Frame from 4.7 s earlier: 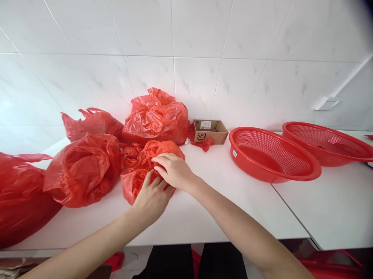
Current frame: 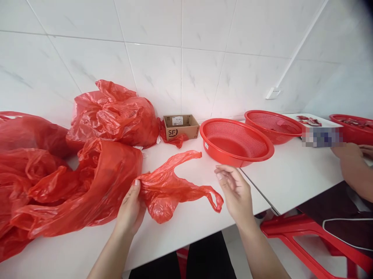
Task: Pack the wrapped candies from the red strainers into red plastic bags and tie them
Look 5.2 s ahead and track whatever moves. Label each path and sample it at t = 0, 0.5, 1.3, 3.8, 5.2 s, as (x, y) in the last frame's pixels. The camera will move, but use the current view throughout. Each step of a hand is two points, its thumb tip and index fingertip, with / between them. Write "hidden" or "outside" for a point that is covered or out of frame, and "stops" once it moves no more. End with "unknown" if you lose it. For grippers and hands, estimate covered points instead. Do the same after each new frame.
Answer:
red plastic strainer: (274, 126) (274, 126) (274, 126) (170, 152) (232, 148)
small red plastic bag: (169, 188) (169, 195) (175, 187) (191, 221) (178, 214)
left hand: (140, 178)/(148, 175) (147, 178)/(154, 170) (172, 200)/(159, 170) (152, 197)/(153, 197) (158, 227)/(153, 217)
right hand: (218, 175)/(217, 169) (186, 193)/(186, 188) (156, 222)/(148, 220) (208, 180)/(186, 180) (210, 196)/(197, 189)

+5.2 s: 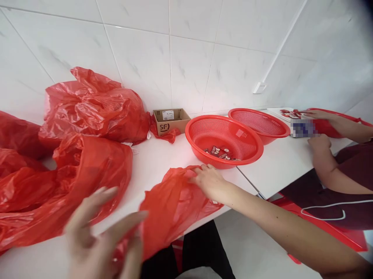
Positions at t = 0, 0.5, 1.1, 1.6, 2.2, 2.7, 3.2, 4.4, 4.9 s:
small red plastic bag: (172, 208) (172, 198) (186, 183) (191, 211) (184, 198) (176, 201) (176, 196) stops
left hand: (151, 223)/(145, 213) (142, 193)/(149, 188) (155, 174)/(159, 168) (156, 189)/(160, 179) (152, 192)/(151, 177) (153, 195)/(148, 177) (150, 196)/(146, 177) (148, 195)/(140, 177) (149, 195)/(142, 176)
right hand: (203, 188)/(191, 182) (189, 199)/(191, 195) (212, 146)/(204, 141) (214, 154)/(213, 155) (209, 153)/(210, 153) (186, 190)/(180, 187) (212, 150)/(209, 139) (182, 172)/(172, 161) (211, 152)/(214, 159)

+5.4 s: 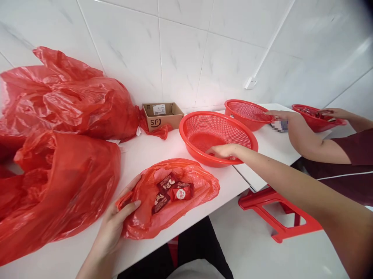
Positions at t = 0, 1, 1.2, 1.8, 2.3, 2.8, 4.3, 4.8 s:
red plastic strainer: (218, 138) (218, 138) (218, 140) (218, 139) (235, 152) stops
small red plastic bag: (168, 198) (168, 195) (166, 198) (166, 197) (167, 197) (160, 204) (134, 231) (124, 206)
red and white wrapped candy: hidden hidden hidden hidden (220, 156) (146, 197) hidden hidden
left hand: (142, 195)/(136, 175) (138, 196)/(130, 176) (138, 195)/(133, 176) (141, 194)/(132, 175) (138, 195)/(133, 175) (125, 216)/(111, 196) (175, 162)/(172, 158) (146, 135)/(158, 150)
right hand: (215, 160)/(210, 159) (187, 151)/(186, 146) (211, 169)/(207, 159) (209, 162)/(203, 154) (221, 161)/(221, 159) (166, 188)/(163, 176) (105, 120)/(92, 105) (159, 182)/(160, 181)

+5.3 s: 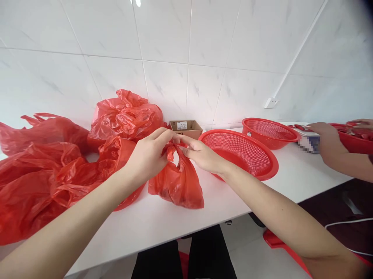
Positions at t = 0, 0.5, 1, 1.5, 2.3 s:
small red plastic bag: (178, 182) (180, 166) (181, 185) (173, 178) (167, 192)
left hand: (165, 150)/(177, 145) (179, 193)/(175, 204) (190, 166)/(184, 175) (175, 158)/(165, 164) (172, 166)/(173, 164)
right hand: (176, 148)/(167, 143) (190, 142)/(198, 147) (170, 148)/(180, 152) (183, 155)/(183, 152) (178, 167)/(177, 166)

